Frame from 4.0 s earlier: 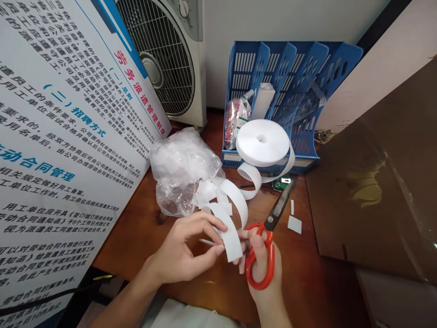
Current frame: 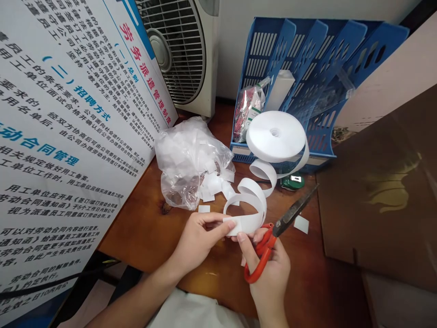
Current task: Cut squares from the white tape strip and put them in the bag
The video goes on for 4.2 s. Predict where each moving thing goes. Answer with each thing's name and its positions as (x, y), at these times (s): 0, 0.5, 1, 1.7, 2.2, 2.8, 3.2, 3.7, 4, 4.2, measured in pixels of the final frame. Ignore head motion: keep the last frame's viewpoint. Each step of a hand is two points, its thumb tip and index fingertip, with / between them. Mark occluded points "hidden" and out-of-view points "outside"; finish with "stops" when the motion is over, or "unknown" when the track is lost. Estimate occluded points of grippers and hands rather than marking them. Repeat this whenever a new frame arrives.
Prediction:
red-handled scissors: (274, 232) (254, 249) (235, 263) (234, 254) stops
white tape strip: (251, 222) (236, 209) (237, 214) (240, 216) stops
white tape template square: (233, 226) (215, 213) (214, 218) stops
left hand: (236, 222)/(241, 225) (218, 210)/(220, 211) (215, 215)/(216, 218) (218, 216)/(221, 218) stops

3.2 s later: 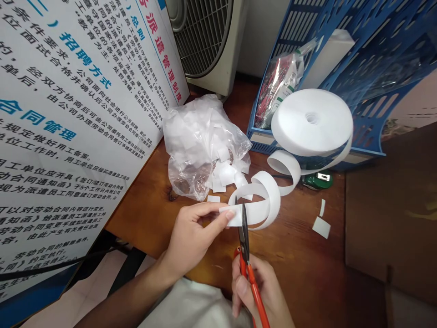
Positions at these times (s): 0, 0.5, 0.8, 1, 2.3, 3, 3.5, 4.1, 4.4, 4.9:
red-handled scissors: (247, 255) (246, 255) (245, 254) (244, 254) (264, 268) (318, 259) (316, 255) (283, 231) (326, 232) (386, 267)
white tape strip: (256, 212) (256, 212) (255, 211) (255, 211) (262, 176) (262, 176) (262, 176) (272, 187) (278, 243) (296, 250)
white tape template square: (233, 216) (232, 216) (232, 215) (231, 216) (213, 186) (222, 163) (257, 197) (250, 185) (254, 202) (263, 241)
left hand: (233, 214)/(237, 214) (233, 214)/(236, 216) (232, 213)/(236, 214) (231, 213)/(236, 214) (218, 192)/(216, 184) (227, 163)/(226, 163) (257, 197)/(260, 199) (246, 190)/(251, 192) (243, 227)/(255, 234) (255, 239)/(256, 240)
right hand: (230, 278)/(237, 283) (229, 276)/(235, 283) (229, 273)/(233, 283) (228, 274)/(233, 282) (240, 278)/(250, 287) (292, 256)/(285, 263) (295, 253)/(286, 258) (268, 226)/(255, 229) (316, 234)/(292, 249) (314, 251)/(330, 269)

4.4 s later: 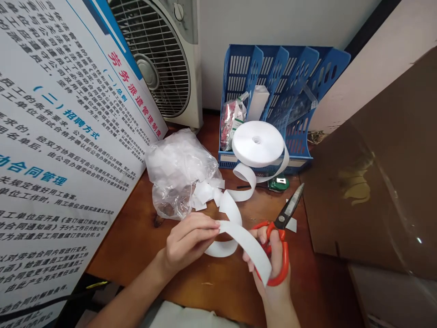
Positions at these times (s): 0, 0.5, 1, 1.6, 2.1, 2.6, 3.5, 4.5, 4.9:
red-handled scissors: (280, 224) (314, 239) (302, 243) (294, 235) (294, 238) (296, 240) (278, 265) (231, 263) (228, 260)
white tape strip: (247, 241) (264, 245) (259, 233) (260, 231) (259, 229) (258, 230) (233, 214) (229, 219) (226, 221)
white tape template square: (224, 211) (230, 240) (244, 245) (242, 236) (241, 236) (240, 235) (215, 221) (205, 227) (205, 228)
left hand: (216, 233)/(222, 235) (225, 240)/(224, 239) (244, 243)/(241, 242) (241, 236)/(241, 233) (243, 238)/(243, 233) (241, 238)/(243, 230) (216, 219)/(220, 216) (205, 225)/(208, 220) (204, 227)/(208, 222)
right hand: (273, 228)/(261, 245) (271, 241)/(287, 253) (258, 243)/(275, 253) (255, 238)/(269, 249) (252, 237)/(269, 249) (251, 238)/(269, 249) (251, 289)/(264, 271) (221, 278)/(229, 293) (214, 280)/(226, 294)

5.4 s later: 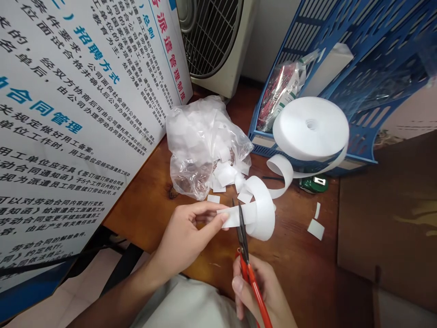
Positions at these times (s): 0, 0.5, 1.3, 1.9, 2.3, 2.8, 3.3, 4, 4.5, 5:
red-handled scissors: (245, 253) (244, 254) (243, 255) (243, 258) (299, 262) (313, 249) (310, 248) (323, 237) (326, 242) (303, 241)
white tape strip: (249, 213) (249, 213) (248, 212) (255, 215) (255, 215) (255, 215) (255, 215) (296, 254) (279, 281) (281, 271)
white tape template square: (229, 217) (229, 217) (228, 218) (226, 218) (219, 194) (228, 166) (249, 190) (284, 230) (243, 237) (260, 259)
white tape square: hidden hidden hidden (228, 220) (229, 200) hidden hidden hidden hidden hidden
left hand: (228, 216)/(233, 211) (229, 216)/(232, 212) (228, 216)/(232, 207) (226, 215)/(230, 211) (224, 199)/(224, 194) (228, 169)/(231, 171) (239, 198)/(242, 202) (274, 237)/(286, 249) (247, 231)/(242, 232) (268, 258)/(256, 253)
right hand: (231, 273)/(237, 285) (234, 274)/(237, 286) (231, 272)/(234, 286) (222, 269)/(234, 288) (270, 260)/(271, 273) (289, 242)/(285, 249) (289, 240)/(283, 247) (297, 248)/(296, 245) (298, 267)/(309, 257) (288, 273)/(295, 260)

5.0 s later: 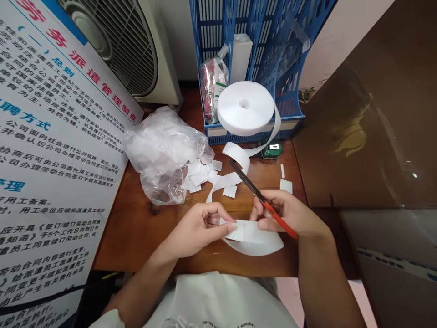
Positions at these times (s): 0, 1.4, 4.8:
red-handled scissors: (263, 200) (255, 193) (236, 244)
white tape strip: (254, 232) (255, 223) (235, 204)
white tape template square: (236, 231) (238, 216) (211, 213)
left hand: (240, 227)/(234, 227) (241, 217)/(241, 216) (210, 213)/(212, 208)
right hand: (257, 230)/(263, 218) (244, 214)/(252, 207) (227, 258)/(234, 270)

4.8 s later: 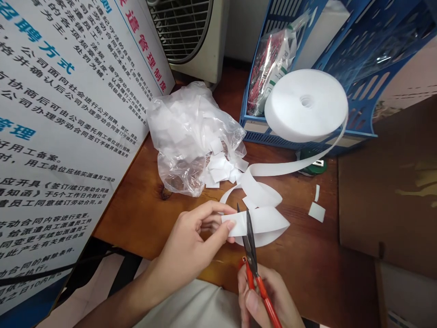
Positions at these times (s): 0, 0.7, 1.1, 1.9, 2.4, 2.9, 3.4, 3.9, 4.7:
red-handled scissors: (253, 266) (250, 264) (250, 264) (293, 236) (320, 218) (326, 232) (330, 253) (293, 225) (294, 219)
white tape strip: (265, 220) (264, 220) (263, 220) (284, 245) (284, 245) (282, 243) (302, 287) (290, 271) (289, 265)
white tape template square: (236, 224) (234, 224) (233, 225) (225, 203) (227, 168) (217, 164) (273, 281) (270, 254) (266, 248)
white tape square: hidden hidden hidden (227, 205) (234, 174) (234, 174) hidden hidden hidden
left hand: (235, 224)/(236, 217) (235, 224)/(236, 218) (234, 224)/(237, 218) (222, 204)/(219, 201) (224, 169)/(229, 172) (222, 168)/(225, 168) (278, 277)/(267, 268) (276, 248)/(264, 249) (273, 252)/(269, 248)
right hand: (245, 286)/(243, 293) (241, 294)/(244, 300) (239, 288)/(243, 301) unknown

